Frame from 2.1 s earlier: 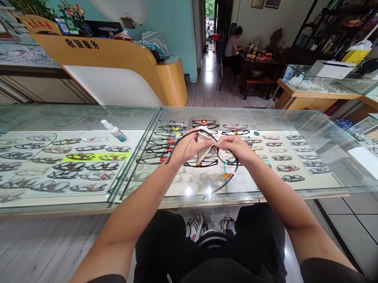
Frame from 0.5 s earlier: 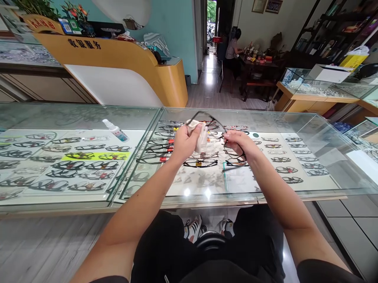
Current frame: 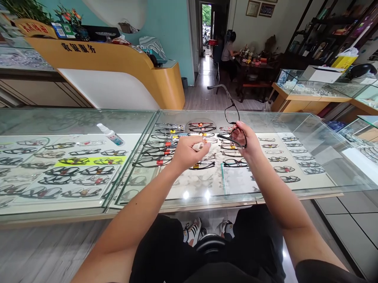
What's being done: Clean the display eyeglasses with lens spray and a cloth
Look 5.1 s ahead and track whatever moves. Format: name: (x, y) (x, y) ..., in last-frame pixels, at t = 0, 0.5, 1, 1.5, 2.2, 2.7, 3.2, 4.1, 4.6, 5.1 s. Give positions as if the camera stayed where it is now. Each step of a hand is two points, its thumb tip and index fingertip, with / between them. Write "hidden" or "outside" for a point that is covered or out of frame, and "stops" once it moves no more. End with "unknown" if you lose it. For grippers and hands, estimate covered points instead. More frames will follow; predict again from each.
black-framed eyeglasses: (235, 124) (235, 128) (228, 127) (220, 136) (214, 83) (214, 40) (211, 50) (204, 49) (203, 51) (208, 47)
beige cleaning cloth: (199, 146) (201, 146) (204, 146) (182, 140) (172, 115) (175, 88) (167, 79) (157, 76) (155, 76) (157, 73)
left hand: (210, 145)/(201, 153) (227, 157)/(229, 148) (213, 143)/(211, 138) (200, 138)/(195, 132) (164, 72)/(172, 87) (158, 44)/(160, 28) (188, 71)/(170, 39) (194, 71)/(152, 25) (192, 69)/(153, 26) (183, 71)/(159, 33)
right hand: (235, 120)/(237, 129) (236, 121)/(239, 135) (233, 124)/(234, 140) (255, 119)/(249, 104) (253, 93)/(250, 79) (258, 63)/(258, 32) (253, 68)/(251, 44) (229, 78)/(231, 53) (229, 77)/(230, 59) (232, 74)/(253, 25)

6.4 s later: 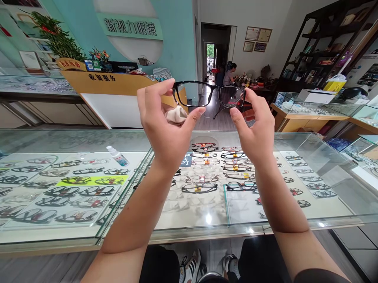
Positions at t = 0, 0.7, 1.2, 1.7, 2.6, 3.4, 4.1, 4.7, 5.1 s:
right hand: (234, 112)/(241, 86) (230, 111)/(236, 91) (233, 111)/(245, 88) (235, 109)/(240, 90) (232, 110)/(247, 81) (233, 110)/(243, 84) (235, 111)/(252, 81) (235, 111)/(251, 81) (230, 113)/(246, 85)

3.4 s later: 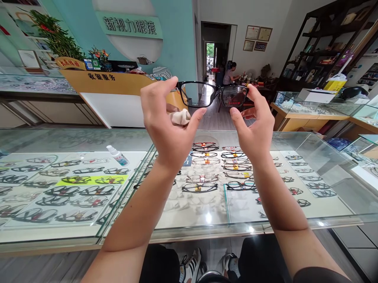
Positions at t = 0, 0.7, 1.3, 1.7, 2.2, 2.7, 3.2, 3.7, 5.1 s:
black-framed eyeglasses: (217, 94) (216, 93) (215, 93) (212, 93) (210, 94) (212, 94) (207, 95) (209, 99) (223, 114)
beige cleaning cloth: (180, 118) (180, 115) (182, 116) (181, 117) (180, 117) (182, 116) (178, 118) (178, 118) (192, 125)
left hand: (207, 109)/(181, 82) (205, 110)/(178, 82) (207, 109)/(180, 79) (207, 110)/(174, 79) (207, 108)/(174, 82) (207, 110)/(179, 86) (202, 111)/(169, 83) (200, 114)/(172, 81) (220, 127)/(202, 91)
right hand: (234, 110)/(244, 83) (235, 110)/(253, 80) (235, 111)/(252, 81) (231, 112)/(246, 84) (228, 113)/(236, 91) (231, 110)/(242, 87) (231, 111)/(245, 78) (242, 103)/(236, 91) (226, 119)/(226, 119)

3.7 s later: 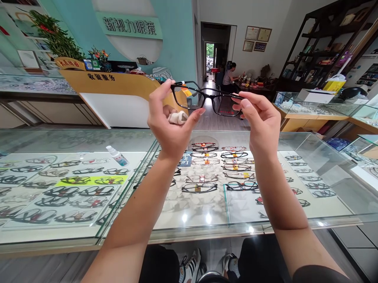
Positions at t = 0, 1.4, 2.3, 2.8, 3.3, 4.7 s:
black-framed eyeglasses: (209, 99) (223, 114) (221, 117) (227, 111) (212, 109) (208, 169)
beige cleaning cloth: (178, 118) (192, 125) (195, 125) (190, 123) (189, 121) (209, 159)
left hand: (200, 115)/(172, 82) (220, 127)/(201, 92) (221, 124)/(201, 83) (207, 115)/(206, 112) (215, 114)/(209, 115) (205, 170)/(208, 163)
right hand: (242, 104)/(235, 92) (225, 119)/(225, 120) (223, 120)/(222, 122) (228, 114)/(227, 118) (216, 124)/(214, 128) (238, 144)/(252, 155)

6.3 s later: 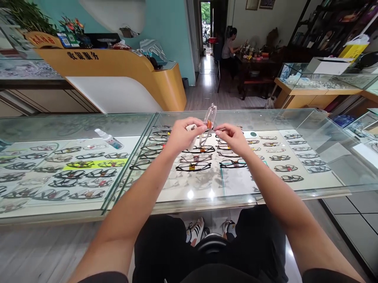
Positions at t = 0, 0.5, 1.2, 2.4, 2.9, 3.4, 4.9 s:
beige cleaning cloth: (191, 128) (191, 133) (191, 134) (180, 134) (199, 138) (197, 144) (204, 182)
clear-framed eyeglasses: (209, 126) (205, 126) (205, 129) (183, 116) (212, 129) (223, 121) (227, 119)
left hand: (208, 127)/(204, 129) (205, 129)/(204, 131) (205, 131)/(203, 134) (186, 117)/(187, 121) (209, 134)/(209, 135) (207, 142)/(207, 138) (115, 124)/(114, 127)
right hand: (215, 132)/(216, 133) (217, 130)/(219, 134) (233, 120)/(234, 114) (215, 134)/(220, 134) (202, 146)/(204, 133) (215, 134)/(216, 121) (221, 131)/(223, 119)

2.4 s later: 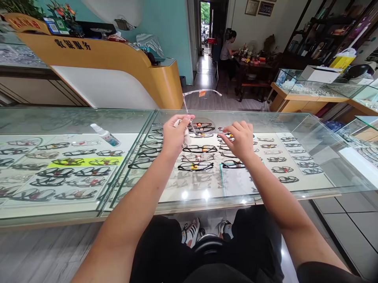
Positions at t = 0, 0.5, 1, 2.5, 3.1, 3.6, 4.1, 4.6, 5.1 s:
beige cleaning cloth: (184, 133) (204, 137) (203, 144) (207, 181) stops
clear-framed eyeglasses: (190, 114) (218, 129) (230, 121) (234, 119) (227, 122) (213, 133) (211, 137) (219, 129) (223, 128)
lens spray bottle: (105, 135) (105, 135) (105, 135) (105, 136) (168, 119) (181, 134) (195, 139) (202, 143) (139, 113)
left hand: (192, 115)/(191, 120) (214, 134)/(214, 134) (214, 142)/(212, 138) (112, 120)/(111, 123) (168, 110)/(176, 114) (170, 112)/(191, 139) (200, 128)/(199, 144) (207, 137)/(200, 151) (149, 113)/(148, 112)
right hand: (219, 134)/(223, 134) (207, 145)/(209, 133) (220, 134)/(222, 121) (225, 131)/(226, 119) (221, 135)/(218, 126) (213, 147)/(205, 141) (211, 152)/(203, 147) (218, 141)/(210, 133) (221, 140)/(214, 131)

